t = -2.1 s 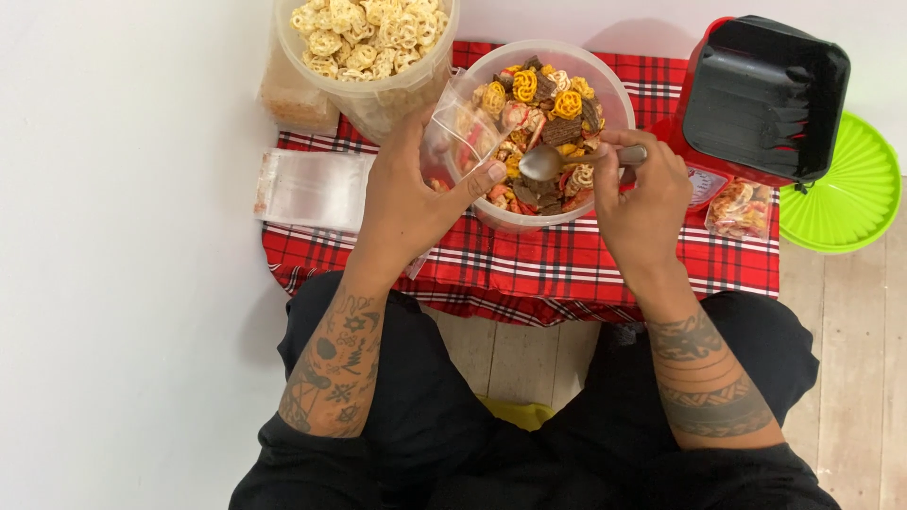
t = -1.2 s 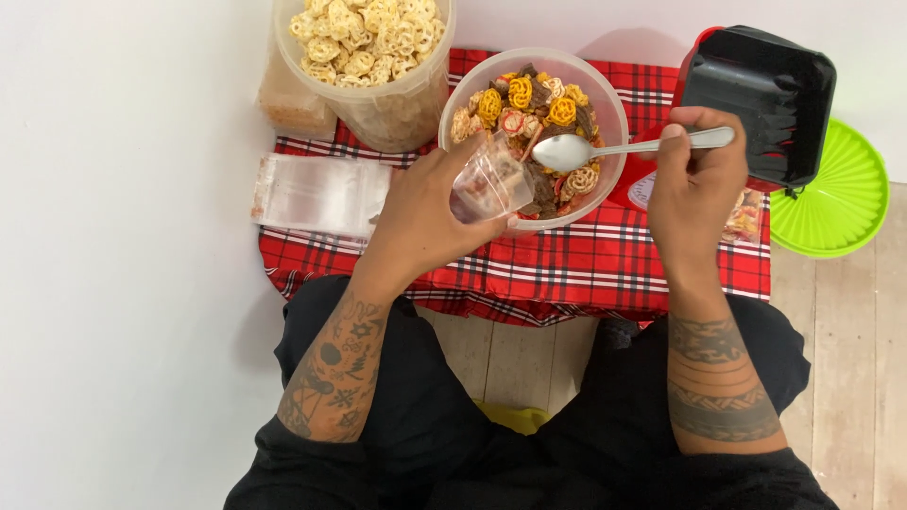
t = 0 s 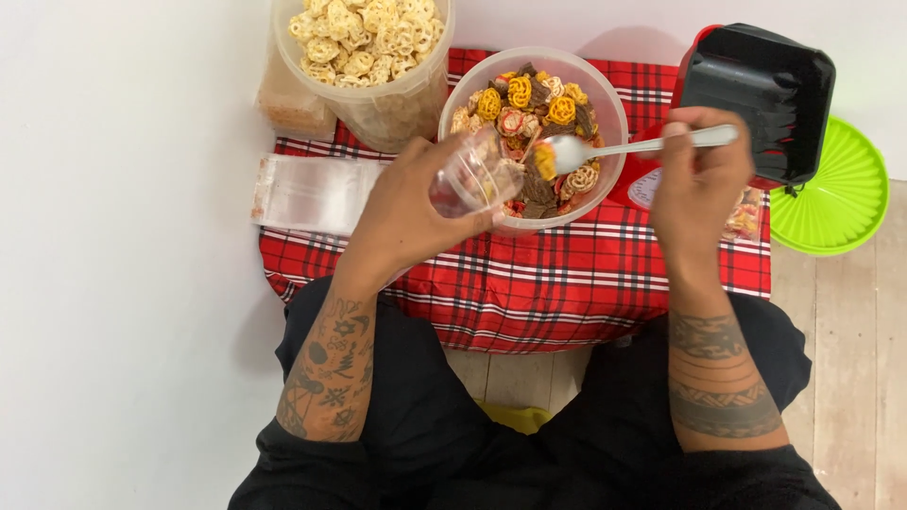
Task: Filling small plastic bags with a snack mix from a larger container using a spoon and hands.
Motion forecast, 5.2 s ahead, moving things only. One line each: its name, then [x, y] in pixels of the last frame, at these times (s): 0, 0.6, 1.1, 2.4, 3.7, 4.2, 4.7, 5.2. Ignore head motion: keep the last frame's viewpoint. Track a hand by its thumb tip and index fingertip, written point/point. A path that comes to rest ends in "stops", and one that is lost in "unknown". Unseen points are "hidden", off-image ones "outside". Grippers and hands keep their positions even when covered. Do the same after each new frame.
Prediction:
metal spoon: [635, 146] [624, 180] [593, 207] [621, 195] [585, 229] [673, 135] [553, 183] [574, 170]
small clear zip bag of snack mix: [471, 184] [486, 234] [504, 229] [501, 219] [520, 270] [408, 174] [393, 165] [421, 155]
left hand: [493, 220]/[476, 134] [513, 217]/[534, 190] [511, 186]/[498, 255] [498, 175]/[550, 181] [514, 320]/[566, 242] [431, 169]/[431, 95] [416, 143]/[395, 76] [462, 176]/[416, 95]
right hand: [675, 128]/[674, 116] [659, 174]/[668, 159] [611, 208]/[609, 197] [660, 177]/[658, 186] [633, 223]/[602, 219] [758, 138]/[750, 120] [554, 181]/[556, 177] [609, 153]/[607, 150]

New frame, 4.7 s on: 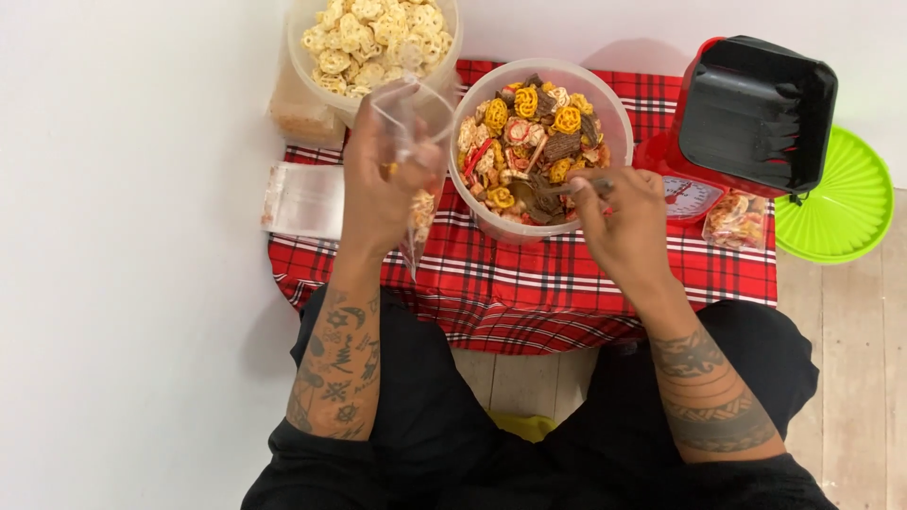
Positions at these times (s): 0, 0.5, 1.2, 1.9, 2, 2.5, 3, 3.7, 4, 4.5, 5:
metal spoon: [570, 187] [591, 174] [594, 176] [615, 183] [587, 212] [637, 199] [690, 153] [568, 196] [572, 184] [598, 145] [560, 186]
small clear zip bag of snack mix: [417, 170] [444, 160] [454, 162] [514, 208] [514, 219] [510, 236] [476, 220] [444, 194] [442, 193] [418, 156] [429, 157]
left hand: [441, 149]/[420, 83] [483, 180]/[439, 101] [491, 191]/[451, 104] [540, 253]/[530, 157] [546, 267]/[550, 170] [528, 227]/[565, 189] [502, 223]/[530, 182] [450, 160]/[461, 112] [446, 156]/[463, 129] [458, 141]/[411, 77] [472, 156]/[417, 91]
right hand: [571, 185]/[573, 182] [626, 158]/[624, 155] [627, 154]/[632, 142] [663, 168]/[658, 161] [602, 217]/[595, 213] [668, 193]/[665, 201] [795, 173]/[767, 160] [574, 188]/[568, 180] [607, 171]/[597, 155] [620, 154]/[624, 146] [580, 176]/[582, 174]

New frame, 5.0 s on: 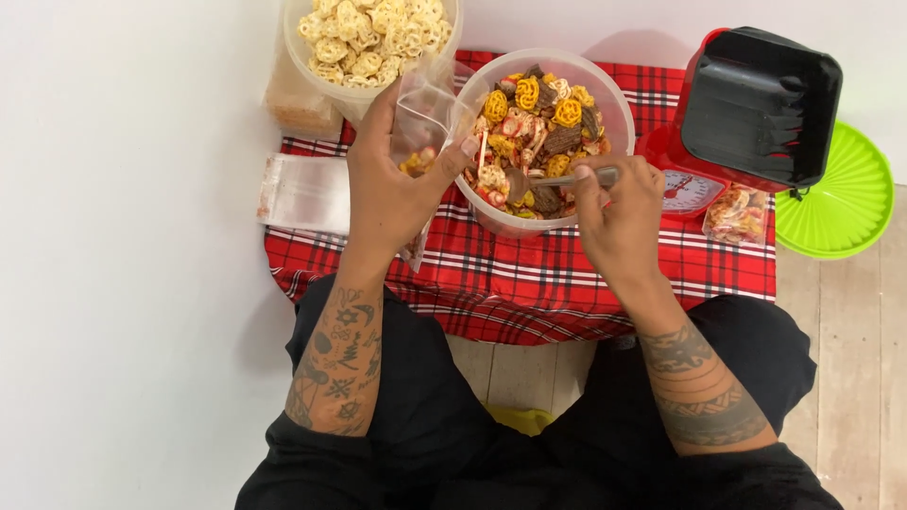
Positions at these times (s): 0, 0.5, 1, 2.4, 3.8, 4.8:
metal spoon: [558, 180] [580, 169] [596, 169] [602, 202] [616, 162] [651, 146]
small clear zip bag of snack mix: [425, 149] [436, 151] [445, 151] [534, 224] [446, 138] [478, 155]
left hand: [469, 148]/[413, 80] [480, 159]/[433, 89] [485, 166]/[441, 92] [578, 259]/[580, 187] [470, 155]/[442, 107] [494, 196]/[460, 102]
right hand: [578, 170]/[580, 168] [598, 160]/[602, 160] [635, 147]/[632, 146] [615, 202]/[600, 197] [656, 149]/[647, 149] [708, 131]/[693, 124]

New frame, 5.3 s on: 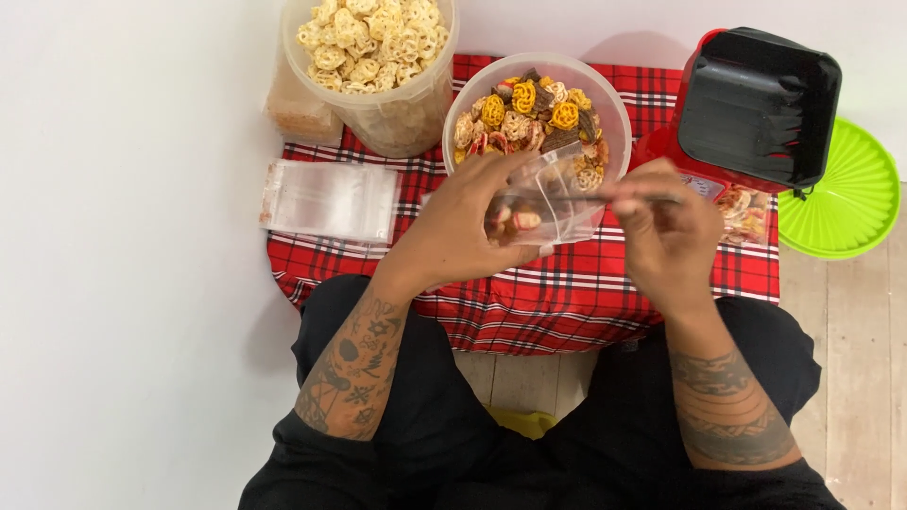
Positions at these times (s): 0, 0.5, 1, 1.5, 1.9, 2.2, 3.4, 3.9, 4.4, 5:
metal spoon: [588, 197] [641, 199] [648, 197] [598, 226] [578, 235] [624, 199] [550, 204] stops
small clear zip bag of snack mix: [531, 205] [512, 237] [504, 234] [518, 237] [519, 254] [492, 222] [450, 178] [551, 139] [843, 63] [782, 82]
left hand: [538, 259]/[540, 158] [533, 241]/[567, 200] [530, 252]/[558, 189] [535, 267]/[560, 197] [523, 283]/[565, 227] [515, 253]/[542, 169] [408, 158]/[466, 120] [531, 198]/[481, 84] [851, 114]/[782, 32] [796, 53]/[717, 35]
right hand: [616, 194]/[607, 190] [650, 186]/[650, 201] [704, 206]/[678, 199] [621, 230]/[605, 225] [601, 236]/[583, 231] [709, 205]/[682, 211] [547, 242]/[569, 193] [565, 227]/[607, 173] [833, 124]/outside [813, 127]/[860, 97]

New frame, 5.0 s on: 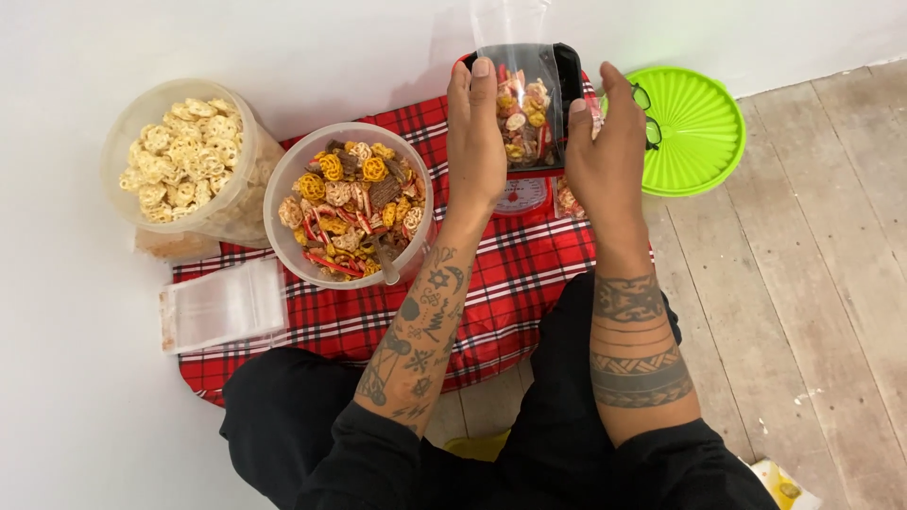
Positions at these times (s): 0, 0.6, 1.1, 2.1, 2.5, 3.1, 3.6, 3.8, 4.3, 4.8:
metal spoon: [383, 256] [383, 256] [383, 256] [383, 271] [370, 239] [411, 222] [402, 237] [386, 244] [367, 164] [383, 238]
small clear zip bag of snack mix: [519, 88] [519, 88] [536, 82] [129, 280] [177, 281] [222, 282] [250, 281] [251, 281] [229, 288] [228, 287]
left hand: [481, 77]/[461, 62] [467, 76]/[486, 64] [475, 78]/[504, 66] [170, 278]/[112, 253] [217, 288]/[161, 259] [252, 296]/[202, 273] [275, 296]/[231, 269] [273, 293]/[243, 268] [250, 295]/[218, 272] [243, 292]/[226, 263]
right hand: [580, 108]/[605, 69] [572, 112]/[581, 87] [583, 89]/[588, 89] [395, 304]/[367, 279] [348, 235]/[345, 223] [386, 201]/[410, 195] [387, 231]/[397, 238] [369, 231]/[375, 234] [365, 143]/[358, 150] [358, 227]/[372, 226]

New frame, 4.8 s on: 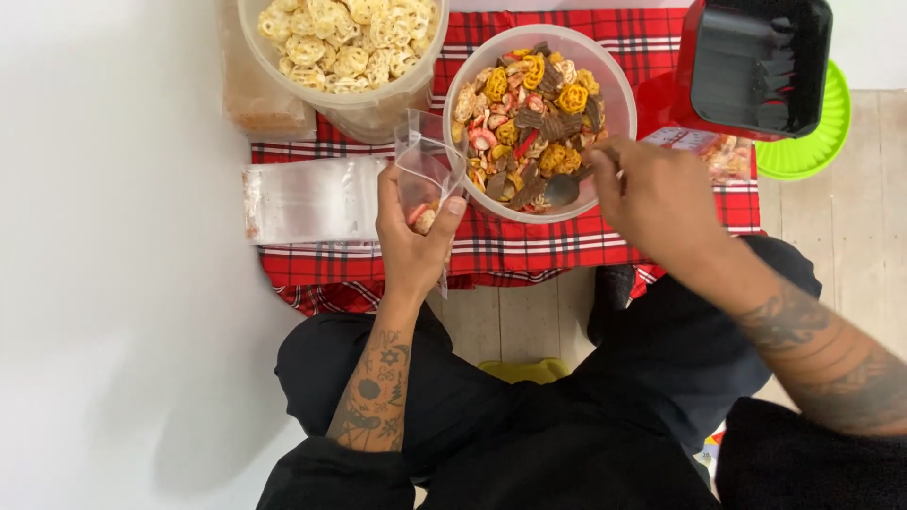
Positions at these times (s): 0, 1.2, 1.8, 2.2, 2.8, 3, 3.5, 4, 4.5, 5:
metal spoon: [584, 174] [593, 99] [567, 126] [569, 150] [573, 157] [613, 135] [566, 186] [579, 215] [564, 218] [606, 169]
small clear zip bag of snack mix: [428, 187] [435, 170] [433, 160] [450, 160] [458, 174] [461, 182] [493, 196] [507, 211] [509, 206] [481, 175]
left hand: [463, 199]/[418, 158] [476, 180]/[429, 137] [471, 172]/[416, 123] [494, 180]/[431, 117] [506, 201]/[442, 130] [508, 213]/[444, 130] [512, 231]/[487, 136] [543, 251]/[513, 144] [537, 237]/[509, 145] [513, 200]/[467, 130]
right hand: [594, 158]/[597, 160] [634, 107]/[620, 100] [607, 142]/[589, 133] [606, 143]/[591, 142] [623, 139]/[601, 137] [673, 119]/[651, 120] [618, 203]/[598, 212] [622, 219]/[597, 217] [601, 234]/[590, 234] [704, 194]/[673, 204]

